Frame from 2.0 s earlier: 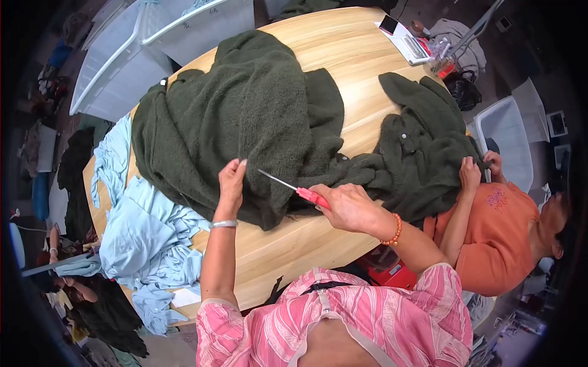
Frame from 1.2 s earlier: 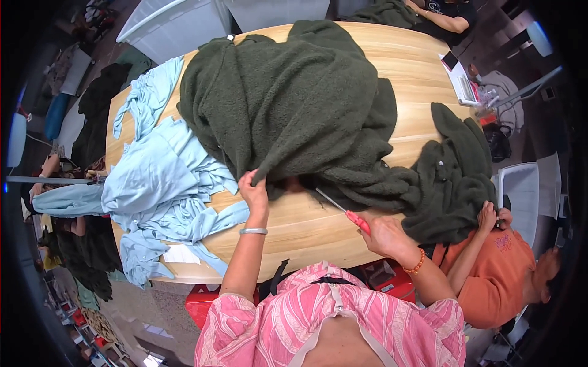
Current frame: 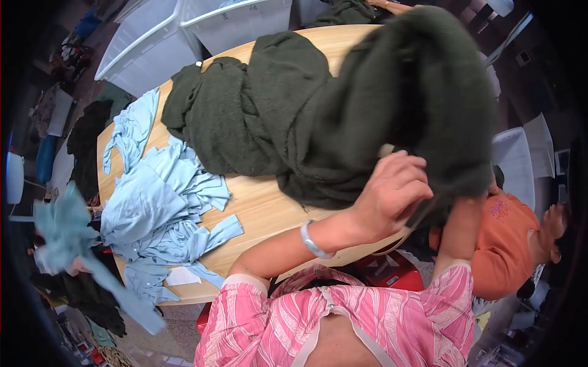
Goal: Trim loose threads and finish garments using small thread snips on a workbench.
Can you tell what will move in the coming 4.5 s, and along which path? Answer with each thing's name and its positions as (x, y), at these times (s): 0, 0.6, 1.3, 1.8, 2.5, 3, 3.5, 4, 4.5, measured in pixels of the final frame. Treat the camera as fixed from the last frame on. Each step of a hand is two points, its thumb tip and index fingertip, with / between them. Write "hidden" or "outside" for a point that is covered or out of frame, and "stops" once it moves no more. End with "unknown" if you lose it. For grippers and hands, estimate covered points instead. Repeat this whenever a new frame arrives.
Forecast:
red-handled air blow gun: hidden (398, 152) (386, 155) (381, 166) (391, 181) (378, 188) (388, 181) (383, 191) (385, 188)
dark green fuzzy cardigan: (409, 110) (449, 136) stops
dark green fuzzy cardigan: (257, 108) (311, 95) (303, 100) (293, 107) (309, 114) (291, 112) (293, 112) (297, 115) (292, 120)
left hand: (411, 204)/(422, 194) (319, 138)/(307, 108) (202, 145)/(200, 143) (330, 158)/(340, 142) (339, 205)/(345, 193) (336, 146)/(330, 128) (330, 168)/(332, 163) (340, 157)/(337, 159) (342, 162)/(341, 159)
right hand: (441, 136)/(446, 121) (397, 164)/(399, 150) (386, 164)/(387, 149) (383, 178)/(382, 163) (393, 191)/(392, 178) (383, 198)/(383, 186) (391, 193)/(389, 183) (389, 201)/(386, 190) (391, 200)/(389, 191)

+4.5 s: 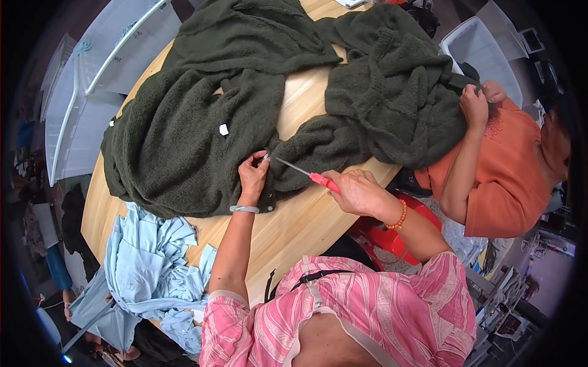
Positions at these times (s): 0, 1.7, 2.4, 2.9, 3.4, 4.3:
red-handled air blow gun: (320, 179) (325, 60) (290, 131) (291, 128) (302, 115) (319, 228)
dark green fuzzy cardigan: (195, 142) outside (163, 148) (159, 141) (157, 97) (203, 140)
right hand: (333, 192)/(328, 180) (292, 87)/(313, 9) (297, 144)/(292, 125) (296, 140)/(289, 122) (303, 129)/(299, 110) (327, 237)/(323, 222)

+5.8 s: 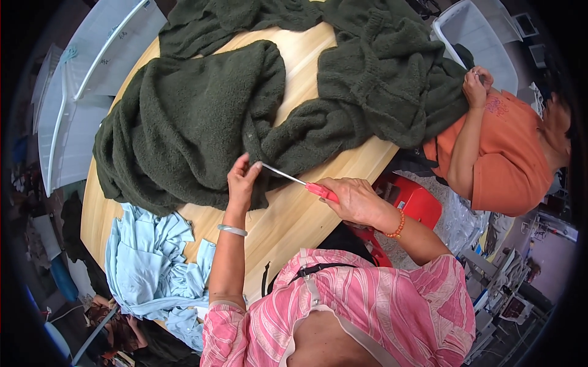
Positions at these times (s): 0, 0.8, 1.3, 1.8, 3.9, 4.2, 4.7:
red-handled air blow gun: (318, 190) (316, 154) (319, 180) (313, 227) (426, 52) (315, 134) (443, 41)
dark green fuzzy cardigan: (198, 124) (194, 121) (197, 118) (196, 130) (379, 75) stops
left hand: (257, 161)/(254, 155) (259, 147)/(261, 141) (252, 156)/(251, 147) (252, 192)/(255, 186) (271, 185)/(250, 164) (184, 170)/(178, 163) (265, 185)/(253, 157)
right hand: (326, 199)/(322, 185) (326, 168)/(327, 154) (329, 193)/(330, 183) (323, 236)/(325, 225) (420, 58)/(427, 43) (317, 144)/(319, 123) (437, 59)/(443, 39)

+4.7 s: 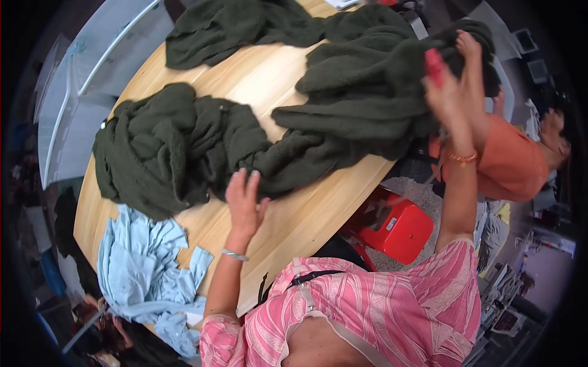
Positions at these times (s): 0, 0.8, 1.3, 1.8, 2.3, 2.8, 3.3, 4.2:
red-handled air blow gun: (433, 64) (532, 96) (347, 207) (303, 219) (331, 195) (334, 238) (327, 252) (302, 265)
dark green fuzzy cardigan: (285, 161) (280, 203) (301, 269) (227, 279) (257, 238) (249, 241) (252, 238) (246, 228)
left hand: (260, 200)/(250, 173) (251, 251)/(251, 242) (272, 336)/(263, 330) (166, 359)/(148, 350) (245, 259)/(226, 246) (219, 236)/(221, 227) (259, 241)/(246, 220) (231, 218)/(237, 211)
right hand: (426, 82)/(433, 62) (527, 112)/(526, 106) (352, 222)/(344, 199) (312, 230)/(310, 185) (333, 206)/(333, 194) (337, 247)/(337, 236) (331, 260)/(330, 249) (309, 276)/(309, 266)

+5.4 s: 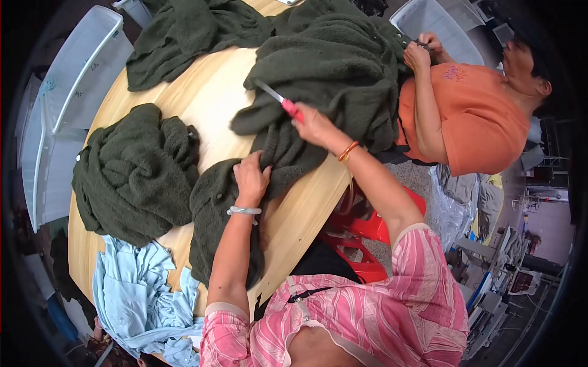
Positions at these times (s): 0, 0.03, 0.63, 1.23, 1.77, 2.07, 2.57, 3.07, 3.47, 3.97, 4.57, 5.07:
red-handled air blow gun: (290, 108) (294, 97) (298, 93) (304, 149) (307, 229) (348, 158) (399, 53) (350, 99) (297, 184) (267, 243) (245, 212) (297, 9)
dark green fuzzy cardigan: (239, 197) (239, 197) (232, 209) (245, 209) (243, 196) (299, 175) (334, 60) stops
dark green fuzzy cardigan: (136, 172) (136, 172) (136, 172) (136, 172) (136, 172) (136, 172) (136, 172) (144, 179) (182, 193) (185, 197) (211, 203) (156, 176)
left hand: (271, 168)/(256, 154) (270, 166)/(256, 155) (200, 243)/(186, 235) (249, 253)/(242, 247) (223, 259)/(209, 244) (317, 231)/(307, 198) (263, 114)/(237, 72) (188, 198)/(185, 184) (292, 265)/(295, 246) (214, 267)/(209, 266) (210, 269)/(187, 274) (70, 290)/(69, 251)
right hand: (292, 122)/(294, 112) (296, 111)/(298, 101) (295, 104)/(295, 89) (307, 159)/(298, 142) (317, 230)/(305, 226) (328, 220)/(309, 191) (393, 60)/(401, 44) (347, 112)/(345, 87) (304, 195)/(291, 174) (275, 254)/(253, 229) (254, 226)/(239, 203) (288, 38)/(286, 28)

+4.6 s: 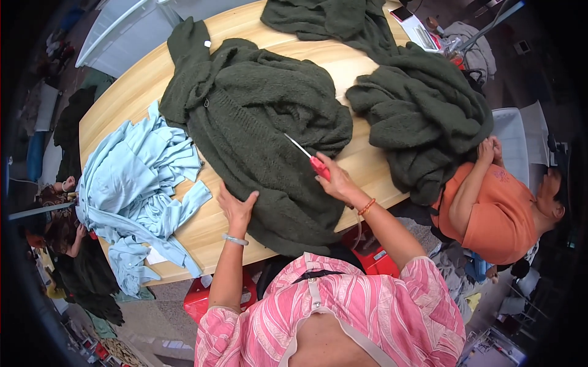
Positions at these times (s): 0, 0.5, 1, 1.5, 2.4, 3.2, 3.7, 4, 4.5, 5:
red-handled air blow gun: (318, 165) (446, 70) (405, 111) (400, 108) (311, 71) (353, 139) (337, 134) (294, 196) (298, 179) (307, 149)
dark green fuzzy cardigan: (262, 151) (259, 92) (248, 50) (240, 39) (260, 116) (268, 115) (263, 122) (260, 127) (257, 128) (262, 122)
left hand: (245, 193)/(222, 183) (185, 70)/(219, 51) (223, 58)/(200, 47) (203, 24)/(205, 24) (269, 139)/(245, 113) (278, 129)/(282, 106) (241, 136)/(236, 116) (240, 143)/(242, 135) (240, 130)/(242, 111) (248, 110)/(245, 88)
right hand: (317, 180)/(317, 156) (434, 81)/(434, 74) (404, 121)/(405, 104) (399, 117)/(398, 100) (315, 84)/(313, 62) (357, 154)/(362, 146) (336, 156)/(343, 144) (304, 208)/(310, 195) (297, 196)/(298, 173) (309, 172)/(318, 155)

